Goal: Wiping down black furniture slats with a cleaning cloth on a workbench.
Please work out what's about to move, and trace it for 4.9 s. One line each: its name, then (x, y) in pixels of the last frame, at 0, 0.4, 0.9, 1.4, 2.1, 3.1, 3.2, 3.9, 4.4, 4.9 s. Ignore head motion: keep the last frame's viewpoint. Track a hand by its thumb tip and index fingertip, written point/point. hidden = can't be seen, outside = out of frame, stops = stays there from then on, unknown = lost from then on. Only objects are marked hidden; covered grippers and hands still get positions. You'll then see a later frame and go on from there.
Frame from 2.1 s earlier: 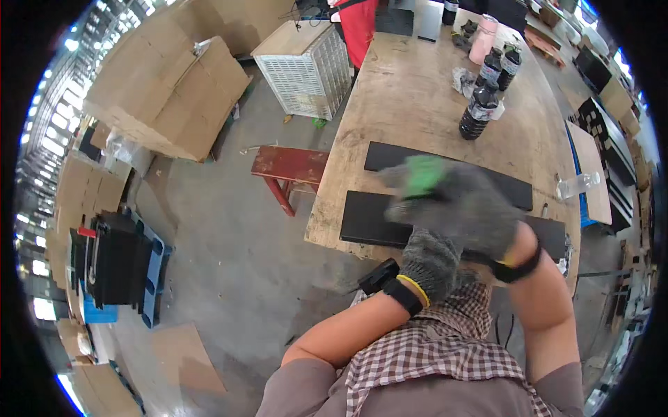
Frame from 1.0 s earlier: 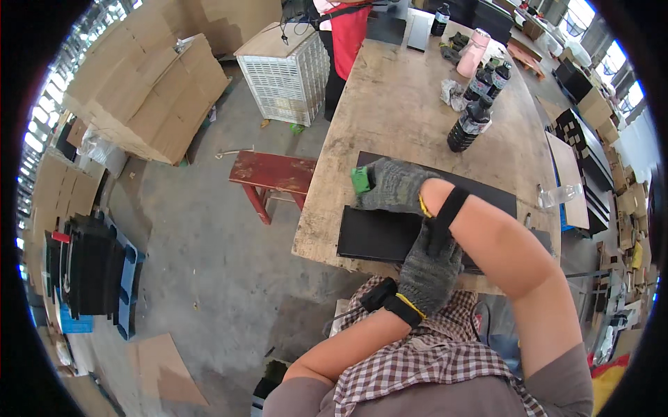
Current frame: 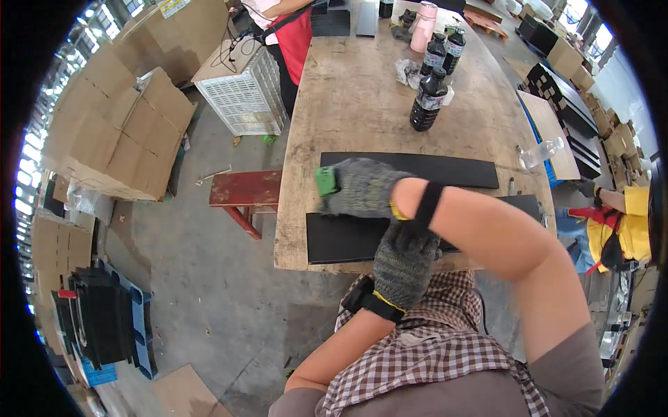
green hand-held applicator tool: (326, 181) (498, 172) (539, 182) (552, 194) (549, 213) (522, 257) (492, 264) (400, 275) (366, 283) (550, 256)
left hand: (430, 245)/(431, 227) (433, 254)/(436, 230) (429, 253)/(425, 235) (421, 252)/(418, 233) (417, 250)/(420, 232) (422, 249)/(426, 229) (420, 250)/(424, 228) (325, 226)/(291, 184) (330, 227)/(297, 182) (338, 233)/(324, 160)
right hand: (327, 210)/(337, 193) (493, 190)/(501, 182) (532, 194)/(536, 189) (541, 197)/(535, 202) (538, 223)/(535, 221) (510, 248)/(516, 239) (484, 254)/(494, 241) (399, 267)/(392, 245) (373, 274)/(358, 255) (527, 242)/(533, 232)

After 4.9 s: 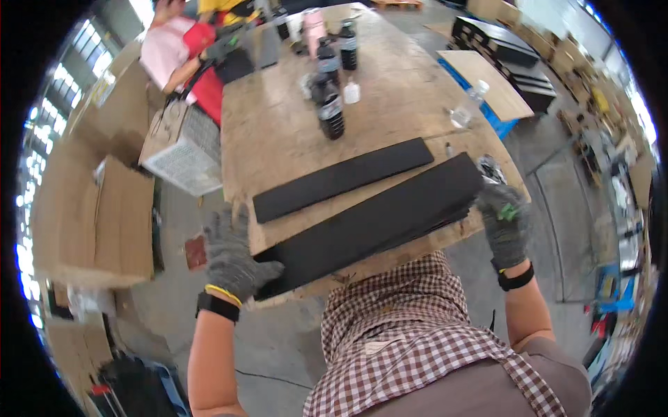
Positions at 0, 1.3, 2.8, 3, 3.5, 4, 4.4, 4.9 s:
green hand-held applicator tool: (507, 212) (502, 206) (469, 143) (482, 148) (495, 176) (490, 220) (474, 233) (446, 252)
long black furniture slat: (376, 222) (360, 170) (372, 164) stops
left hand: (276, 270)/(239, 210) (342, 217)/(327, 181) (369, 265)/(358, 231) (368, 265)/(358, 230) (359, 263)/(352, 228) (359, 260)/(353, 225) stops
right hand: (475, 207)/(476, 195) (470, 204)/(476, 185) (460, 160)/(467, 157) (466, 157)/(469, 159) (478, 185)/(479, 179) (464, 216)/(463, 209) (442, 231)/(445, 217) (430, 247)/(435, 229)

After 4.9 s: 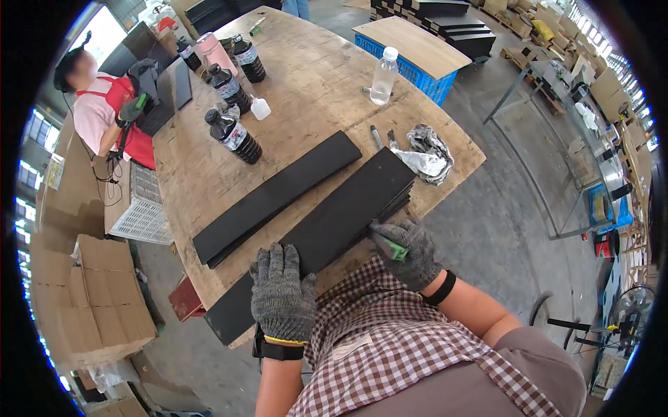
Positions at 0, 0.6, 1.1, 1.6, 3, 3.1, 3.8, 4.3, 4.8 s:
green hand-held applicator tool: (394, 248) (396, 245) (504, 189) (430, 151) (300, 161) (300, 163) (289, 177) (297, 172) (298, 155)
plastic bottle of black liquid: (235, 138) (235, 138) (235, 138) (235, 138) (195, 177) (193, 177) (173, 157) (177, 153) (172, 144)
left hand: (306, 278)/(289, 248) (310, 278)/(292, 249) (105, 360)/(106, 370) (205, 165)/(169, 158) (205, 193)/(192, 158) (203, 192)/(192, 156) (209, 151)/(214, 126) (212, 146)/(219, 128) (207, 137)/(215, 114)
right hand: (375, 247)/(374, 228) (367, 249)/(365, 229) (486, 186)/(479, 172) (451, 132)/(422, 133) (298, 151)/(287, 167) (297, 152)/(287, 169) (293, 167)/(287, 178) (300, 160)/(291, 174) (301, 143)/(288, 158)

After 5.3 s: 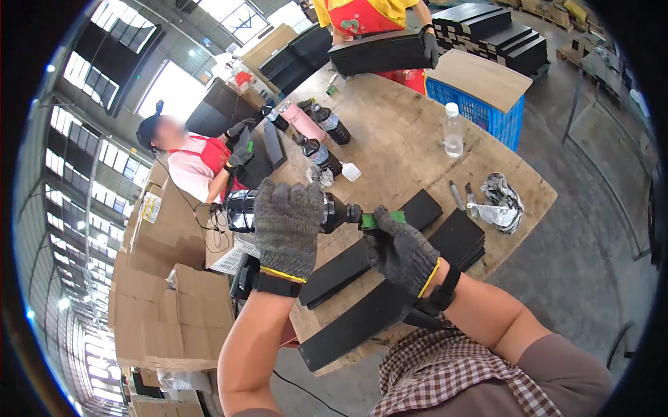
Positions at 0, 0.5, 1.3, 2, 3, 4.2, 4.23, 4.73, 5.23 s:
green hand-held applicator tool: (381, 220) (438, 182) (420, 236) (416, 230) (419, 234) (278, 341) (281, 347) (311, 367) (305, 359)
plastic bottle of black liquid: (288, 213) (343, 198) (340, 193) stops
left hand: (309, 210)/(311, 188) (354, 195)/(336, 185) (339, 217)/(311, 217) (446, 322)/(408, 286) (365, 342)/(327, 321) (388, 360)/(366, 345) (386, 355)/(362, 340) (385, 342)/(360, 327) (384, 342)/(356, 325)
right hand: (383, 207)/(376, 219) (450, 175)/(430, 177) (431, 216)/(412, 224) (429, 215)/(410, 225) (431, 218)/(414, 227) (293, 352)/(284, 349) (295, 357)/(286, 353) (312, 368)/(306, 367) (312, 363)/(306, 363)

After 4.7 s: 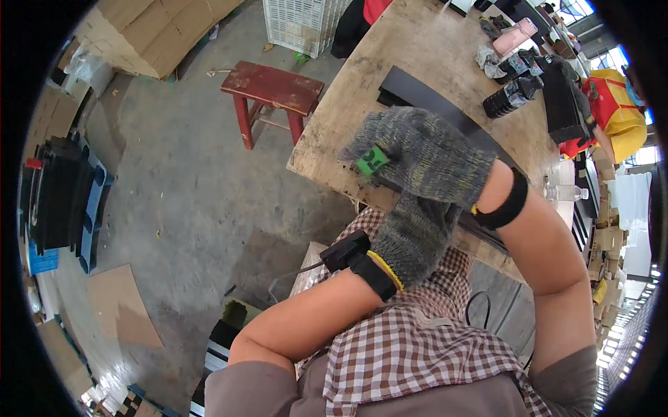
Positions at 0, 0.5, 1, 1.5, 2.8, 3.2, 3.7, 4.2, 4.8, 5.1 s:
green hand-held applicator tool: (372, 161) (377, 142) (378, 147) (368, 132) (382, 71) (420, 96) (502, 150) (547, 194) (561, 215) (557, 243)
left hand: (448, 227)/(455, 188) (448, 225)/(456, 182) (450, 225)/(459, 179) (450, 225)/(456, 188) (444, 233)/(458, 191) (441, 234)/(458, 191) (449, 198)/(446, 183) (449, 182)/(419, 165) (441, 175)/(412, 158) (438, 171)/(406, 157)
right hand: (373, 162)/(360, 151) (379, 157)/(363, 147) (378, 159)/(366, 146) (358, 158)/(370, 130) (378, 97)/(383, 83) (409, 116)/(413, 104) (496, 163)/(501, 155) (541, 199)/(543, 200) (553, 220)/(553, 216) (548, 243)/(545, 242)

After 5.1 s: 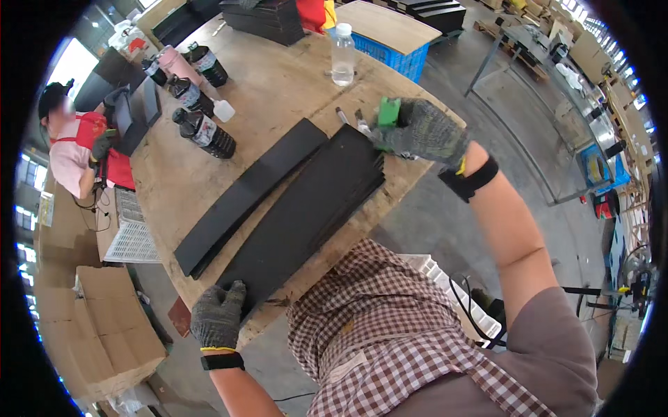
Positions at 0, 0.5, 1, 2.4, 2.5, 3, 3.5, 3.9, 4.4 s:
green hand-held applicator tool: (388, 115) (361, 222) (335, 266) (259, 335) (286, 303) (418, 166) (420, 135) (413, 149) (422, 111)
long black furniture slat: (296, 216) (296, 216) (296, 216) (296, 216) (296, 216) (296, 216) (296, 216) (294, 235) (295, 237)
left hand: (240, 284)/(229, 298) (243, 282)/(230, 297) (239, 300)/(229, 306) (210, 316)/(169, 282) (209, 316)/(171, 282) (311, 312)/(243, 278) (246, 359)/(211, 358) (236, 338)/(205, 338) (191, 335)/(192, 339)
right hand: (377, 138)/(382, 133) (354, 216)/(354, 195) (311, 267)/(301, 255) (263, 321)/(236, 316) (282, 291)/(261, 282) (395, 165)/(387, 148) (414, 142)/(401, 133) (403, 149)/(391, 143) (404, 117)/(395, 104)

